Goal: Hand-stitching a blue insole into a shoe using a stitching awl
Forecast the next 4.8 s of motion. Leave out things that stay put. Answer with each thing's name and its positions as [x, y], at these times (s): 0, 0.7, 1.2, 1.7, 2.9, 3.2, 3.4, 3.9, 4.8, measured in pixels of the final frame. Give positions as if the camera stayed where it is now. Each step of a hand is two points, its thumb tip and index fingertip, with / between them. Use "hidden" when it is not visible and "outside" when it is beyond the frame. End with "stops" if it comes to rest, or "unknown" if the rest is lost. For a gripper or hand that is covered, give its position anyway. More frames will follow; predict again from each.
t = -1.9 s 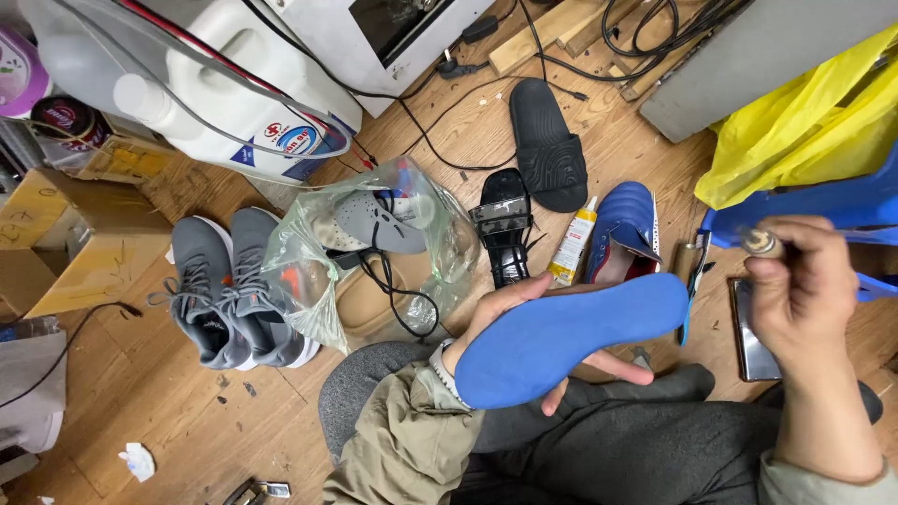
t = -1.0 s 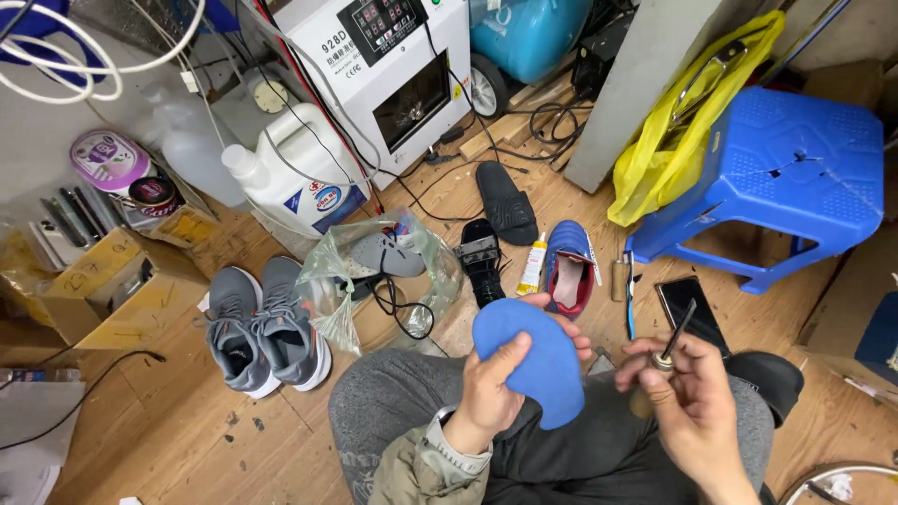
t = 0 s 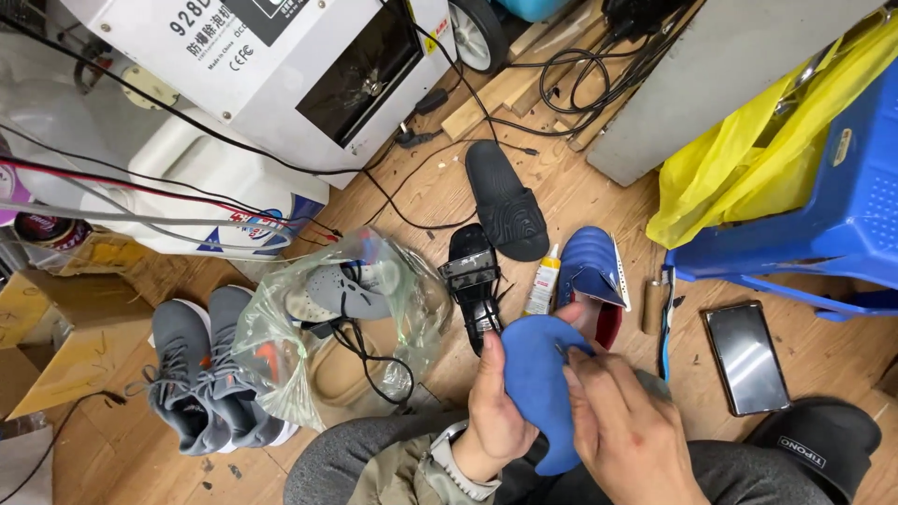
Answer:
blue insole: [544, 386] [531, 392] [530, 391] [528, 387] [521, 389] stops
wooden-handled stitching awl: [570, 355] [537, 358] [538, 356] [536, 353] [524, 357] [525, 356] [530, 353] [523, 358] [526, 360]
left hand: [488, 335]/[576, 314] [500, 350]/[572, 322] [504, 356]/[578, 329] [499, 353]/[572, 327] [498, 349]/[574, 324] [498, 350]/[575, 325] [499, 353]/[575, 328] [498, 353]/[576, 332] [491, 352]/[573, 332]
right hand: [572, 381]/[570, 355] [548, 386]/[536, 365] [548, 384]/[539, 362] [549, 378]/[540, 361] [541, 385]/[527, 365] [537, 381]/[529, 362] [543, 376]/[534, 364] [543, 386]/[529, 366] [541, 384]/[529, 367]

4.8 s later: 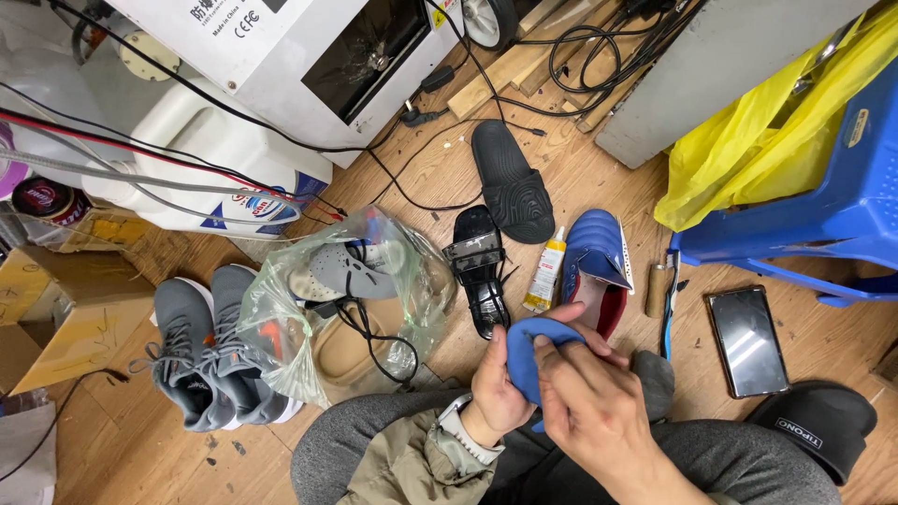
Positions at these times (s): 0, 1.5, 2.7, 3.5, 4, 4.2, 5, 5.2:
blue insole: [525, 368] [537, 378] [538, 380] [555, 377] [552, 372] [550, 367] stops
wooden-handled stitching awl: [535, 339] [547, 335] [561, 319] [564, 318] [556, 320] stops
left hand: [498, 331]/[584, 312] [514, 327]/[593, 318] [509, 308]/[529, 334] [526, 325]/[554, 306] stops
right hand: [549, 364]/[537, 347] [556, 356]/[551, 342] [571, 344]/[565, 330] [574, 343]/[566, 323] [564, 343]/[557, 329] stops

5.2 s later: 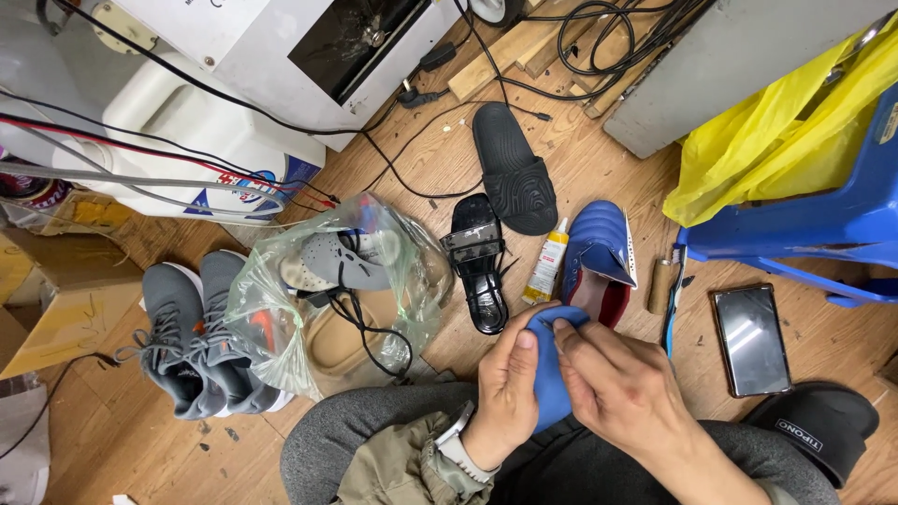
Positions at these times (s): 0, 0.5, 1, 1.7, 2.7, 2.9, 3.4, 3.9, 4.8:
blue insole: [549, 373] [550, 371] [549, 370] [551, 368] [549, 360] [551, 360] [550, 360] [558, 349] [563, 347]
wooden-handled stitching awl: [551, 327] [551, 326] [551, 327] [554, 325] [552, 330] [553, 329] [552, 331] [565, 331] [576, 329]
left hand: [523, 335]/[559, 307] [525, 338]/[557, 308] [522, 341]/[552, 305] [525, 343]/[558, 309] [524, 345]/[555, 308] [525, 346]/[558, 310] [524, 345]/[552, 306] [537, 343]/[559, 307] [542, 347]/[565, 310]
right hand: [563, 351]/[555, 332] [562, 353]/[556, 334] [561, 357]/[554, 336] [566, 345]/[563, 337] [559, 349]/[554, 334] [561, 349]/[555, 334] [559, 351]/[554, 337] [569, 346]/[568, 341] [577, 342]/[579, 335]

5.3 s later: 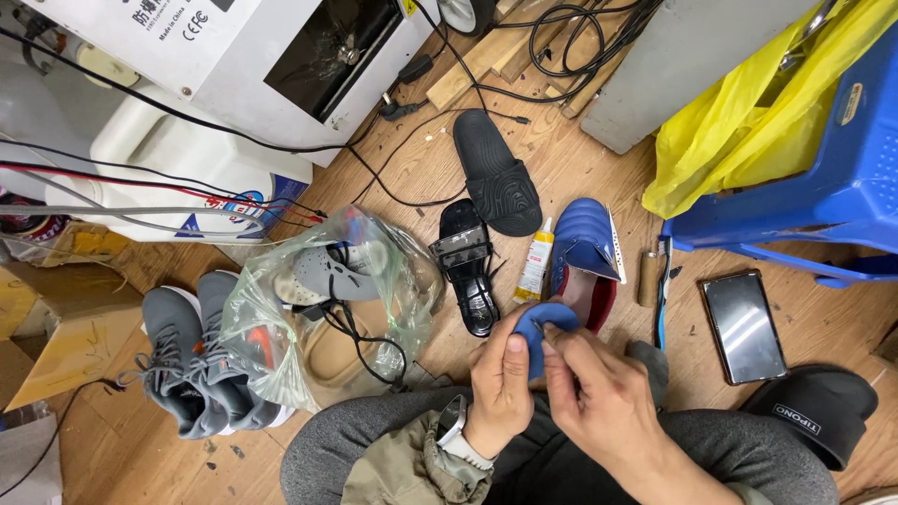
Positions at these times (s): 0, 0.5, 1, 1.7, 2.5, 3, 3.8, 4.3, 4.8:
blue insole: [537, 338] [537, 336] [539, 337] [538, 341] [524, 324] [554, 310] [579, 308] stops
wooden-handled stitching awl: [543, 331] [541, 335] [543, 334] [561, 331] [598, 380] [555, 325] [537, 338] [546, 329] [546, 329]
left hand: [513, 342]/[533, 306] [514, 349]/[534, 312] [520, 348]/[546, 316] [509, 348]/[523, 313] [476, 323]/[482, 302] [528, 338]/[530, 293] [527, 348]/[533, 307] stops
right hand: [548, 349]/[551, 345] [545, 355]/[545, 341] [545, 359]/[544, 344] [561, 345]/[561, 339] [560, 327]/[562, 324] [566, 347]/[557, 326] [554, 368]/[541, 342] [556, 354]/[547, 328] [557, 352]/[547, 332]

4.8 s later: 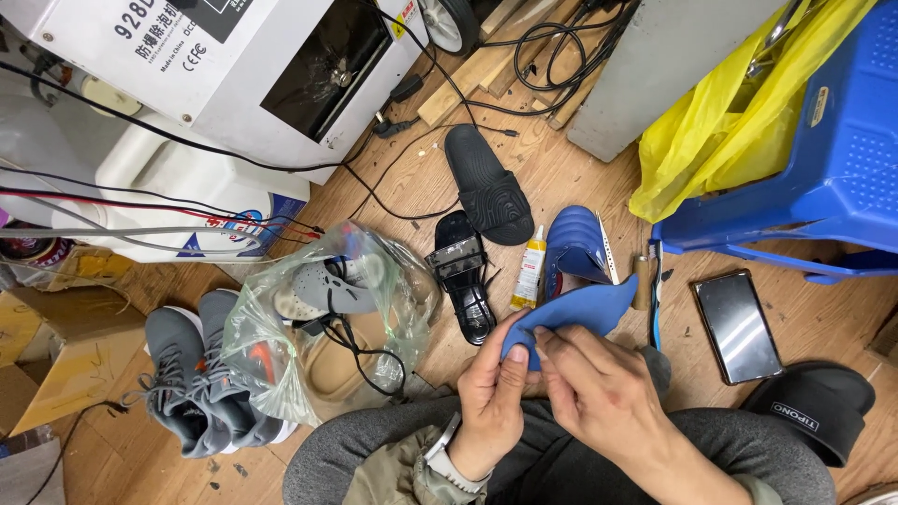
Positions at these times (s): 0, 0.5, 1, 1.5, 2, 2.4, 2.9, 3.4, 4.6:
wooden-handled stitching awl: [535, 332] [528, 340] [533, 333] [522, 342] [536, 331] [531, 337] [552, 325] [559, 332] [545, 334]
left hand: [518, 353]/[521, 316] [516, 352]/[521, 315] [516, 353]/[526, 315] [514, 351]/[525, 318] [513, 353]/[518, 315] [512, 354]/[518, 320] [529, 365]/[518, 339] [531, 349]/[538, 319] [531, 354]/[538, 309]
right hand: [546, 355]/[536, 336] [540, 362]/[531, 341] [544, 352]/[538, 338] [538, 367]/[529, 348] [549, 356]/[539, 335] [544, 361]/[535, 340] [560, 339]/[559, 334] [571, 351]/[561, 327] [558, 349]/[548, 339]

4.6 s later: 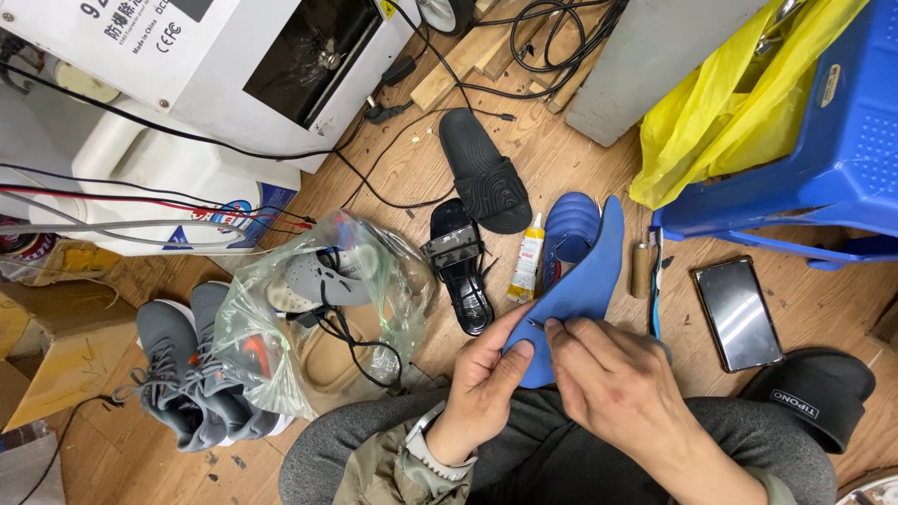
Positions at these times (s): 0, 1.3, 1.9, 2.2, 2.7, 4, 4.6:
blue insole: [575, 297] [574, 294] [575, 291] [570, 291] [566, 288] [564, 284] [558, 285]
left hand: [529, 348]/[536, 302] [530, 349]/[533, 302] [526, 346]/[529, 299] [523, 345]/[529, 298] [520, 341]/[521, 295] stops

